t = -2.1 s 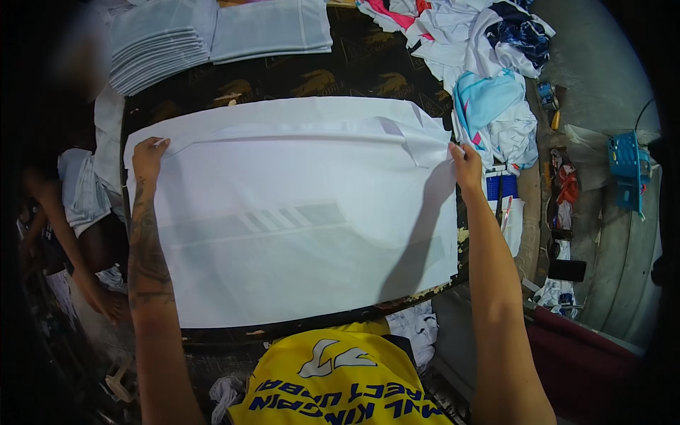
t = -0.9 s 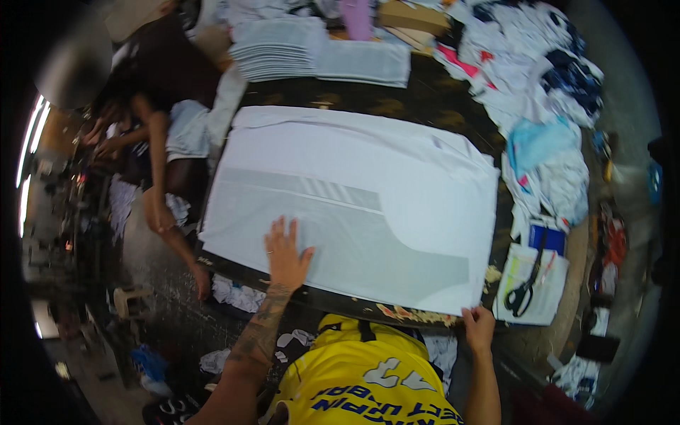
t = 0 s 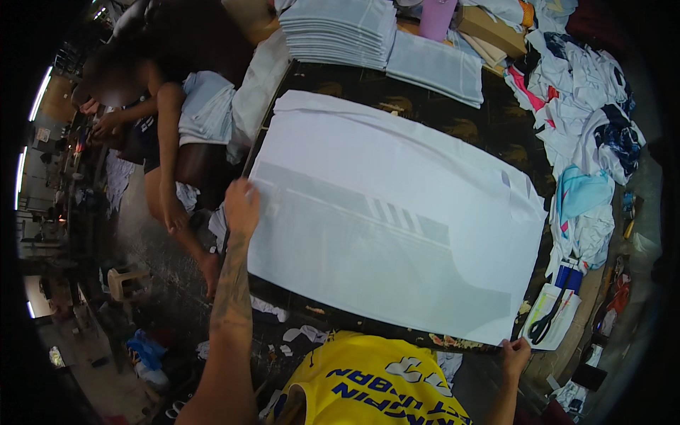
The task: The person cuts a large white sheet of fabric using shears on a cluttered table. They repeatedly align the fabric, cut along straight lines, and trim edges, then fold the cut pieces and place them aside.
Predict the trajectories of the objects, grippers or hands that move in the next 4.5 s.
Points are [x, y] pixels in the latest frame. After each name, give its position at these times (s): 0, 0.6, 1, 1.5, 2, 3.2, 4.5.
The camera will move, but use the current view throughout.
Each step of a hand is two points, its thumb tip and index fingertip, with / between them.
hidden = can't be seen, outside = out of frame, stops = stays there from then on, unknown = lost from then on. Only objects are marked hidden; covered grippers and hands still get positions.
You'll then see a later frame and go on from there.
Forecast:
white fabric with grey printed jersey panel: [388, 223] [381, 238] [381, 243] [400, 235] [466, 245] [436, 248] [479, 272]
large shears with dark green handles: [548, 313] [548, 313] [548, 313] [548, 313] [548, 313] [548, 313] [472, 356]
left hand: [255, 189]/[248, 186] [223, 235]/[215, 231] [218, 234]/[209, 228] [235, 242]/[224, 232] [512, 248]/[519, 245] [363, 312]/[369, 307] [469, 332]/[471, 330]
right hand: [506, 342]/[509, 347] [522, 331]/[523, 335] [531, 328]/[531, 334] [509, 330]/[511, 332] [481, 346]/[487, 338] [494, 330]/[494, 339] [439, 382]/[447, 377]

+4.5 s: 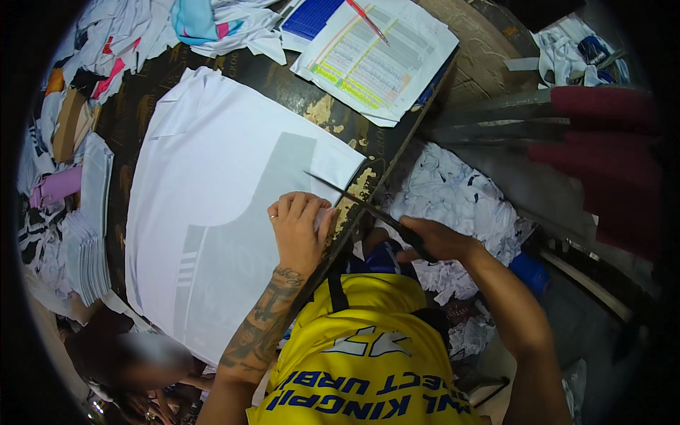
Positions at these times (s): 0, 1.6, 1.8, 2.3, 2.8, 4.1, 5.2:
white fabric with grey printed jersey panel: [228, 207] [236, 220] [228, 220] [233, 221] [232, 226] [251, 217] [239, 228]
large shears with dark green handles: [374, 211] [396, 183] [402, 174] [357, 153] [351, 87] [301, 117] [276, 211]
small white fabric corner scrap: [336, 168] [382, 187] hidden hidden hidden hidden hidden
left hand: [329, 212]/[324, 210] [383, 231]/[390, 202] [350, 200]/[346, 181] [331, 203]/[325, 180] [357, 163]/[323, 150] [358, 158]/[329, 147] [325, 263]/[317, 251]
right hand: [398, 261]/[406, 239] [419, 228]/[438, 235] [433, 208]/[445, 198] [396, 197]/[419, 188] [402, 77]/[404, 63] [348, 95]/[339, 61] [325, 236]/[348, 198]

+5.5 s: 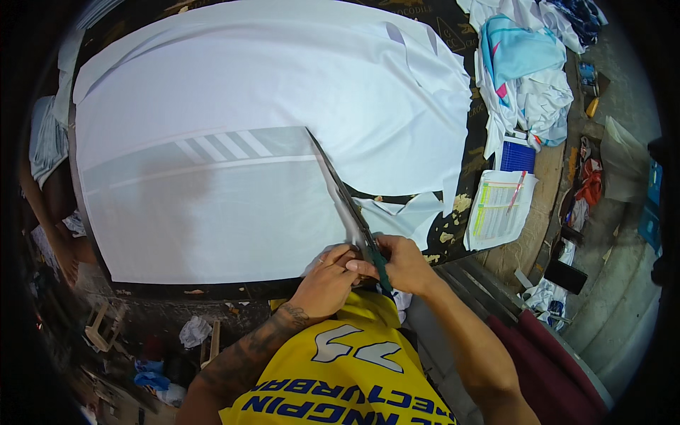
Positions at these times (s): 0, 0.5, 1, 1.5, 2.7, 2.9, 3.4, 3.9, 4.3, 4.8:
white fabric with grey printed jersey panel: [260, 154] [255, 153] [259, 151] [242, 152] [239, 153] [240, 153] [239, 185] [239, 185] [293, 192] [259, 174]
large shears with dark green handles: [353, 210] [388, 198] [362, 119] [299, 119] [151, 136] [136, 135] [384, 181] [394, 321] [386, 302] [334, 303]
large plain white fabric offcut: hidden hidden hidden hidden hidden hidden [242, 58] [507, 357] hidden hidden
left hand: [347, 282]/[356, 274] [327, 225]/[333, 197] [315, 200]/[307, 167] [325, 201]/[316, 167] [343, 210]/[333, 168] [348, 202]/[337, 163] [182, 89]/[137, 87] [452, 318]/[467, 302] [437, 173]/[440, 162] [348, 249]/[347, 242]
right hand: [352, 270]/[369, 259] [403, 245]/[423, 251] [406, 156]/[426, 130] [353, 162]/[385, 131] [169, 164]/[204, 122] [152, 166]/[177, 121] [370, 221]/[389, 239] [375, 319]/[377, 327] [349, 317]/[350, 331] [296, 329]/[296, 320]

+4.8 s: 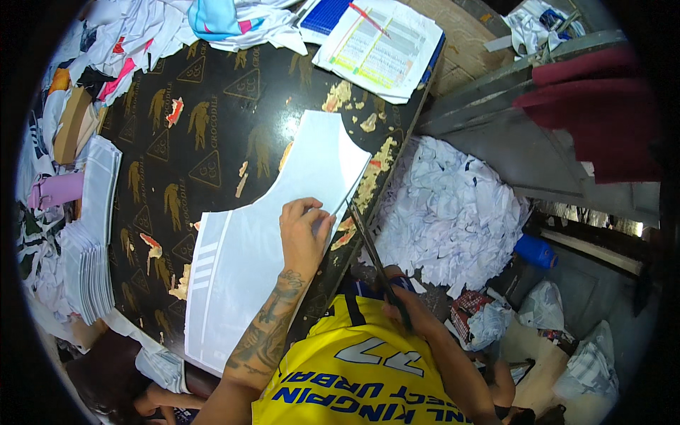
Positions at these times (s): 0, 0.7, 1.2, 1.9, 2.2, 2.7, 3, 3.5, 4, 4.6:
white fabric with grey printed jersey panel: [266, 244] [280, 241] [280, 240] [284, 235] [271, 261] [263, 256] [245, 266] [232, 277] [235, 288] [236, 290]
large shears with dark green handles: [376, 263] [350, 240] [339, 217] [358, 162] [386, 52] [376, 40] [376, 40] [376, 39] [381, 32] [315, 110]
left hand: [332, 222]/[326, 220] [300, 225]/[285, 205] [300, 228]/[284, 206] [299, 220]/[288, 206] [395, 161]/[383, 152] [249, 333]/[235, 357] [210, 326]/[192, 348] [342, 182]/[337, 181] [299, 239]/[298, 240] [336, 183]/[324, 190]
right hand: [377, 308]/[380, 299] [333, 279]/[348, 287] [314, 258]/[336, 272] [350, 201]/[368, 215] [413, 82]/[420, 71] [377, 135]/[375, 132] [416, 132]/[411, 119] [406, 67]/[404, 48] [399, 58]/[413, 61] [352, 127]/[359, 118]

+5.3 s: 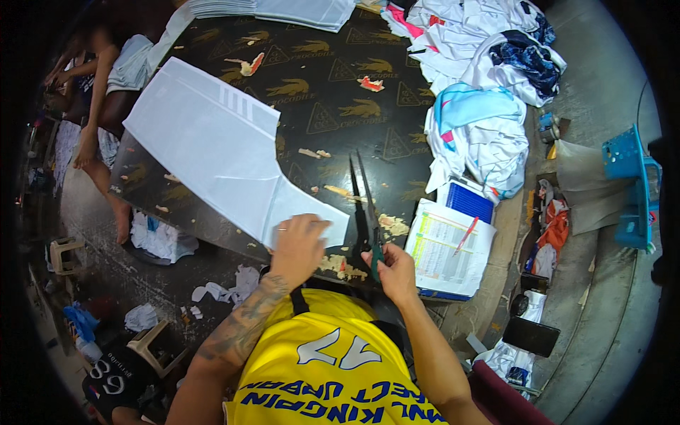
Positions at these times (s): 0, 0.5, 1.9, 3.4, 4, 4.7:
white fabric with grey printed jersey panel: [223, 154] [222, 152] [229, 163] [233, 171] [233, 168] [223, 159]
large shears with dark green handles: [371, 218] [374, 228] [372, 307] [327, 267] [321, 254] [375, 237]
left hand: [323, 242]/[325, 223] [332, 240]/[335, 221] [293, 259]/[297, 251] [292, 265]/[298, 255] [293, 267]/[298, 257] [318, 255]/[317, 223]
right hand: [364, 254]/[375, 263] [366, 267]/[375, 272] [373, 341]/[383, 332] [324, 313]/[348, 320] [316, 299]/[338, 304] [391, 278]/[407, 281]

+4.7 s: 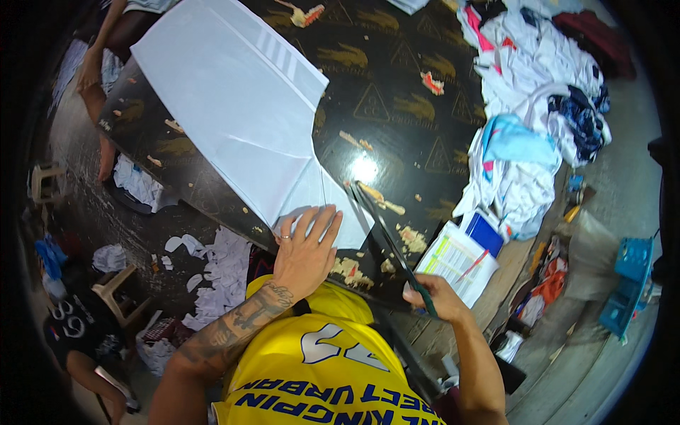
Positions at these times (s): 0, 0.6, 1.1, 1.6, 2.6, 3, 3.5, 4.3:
white fabric with grey printed jersey panel: [244, 117] [250, 118] [241, 105] [236, 93] [237, 88] [233, 85] [231, 82] [237, 80]
large shears with dark green handles: [395, 250] [377, 228] [367, 245] [328, 216] [302, 204] [297, 184] [296, 171] [396, 217]
left hand: [329, 254]/[338, 219] [328, 253]/[339, 223] [272, 165]/[270, 148] [297, 200]/[301, 190] [261, 180]/[274, 173] [258, 178]/[271, 174] [255, 175]/[268, 176] [284, 147]/[297, 136]
right hand: [400, 295]/[411, 299] [383, 271]/[394, 267] [371, 293]/[376, 283] [317, 261]/[333, 263] [272, 239]/[292, 259] [261, 213]/[277, 236] [256, 199]/[271, 220] [367, 239]/[370, 257]

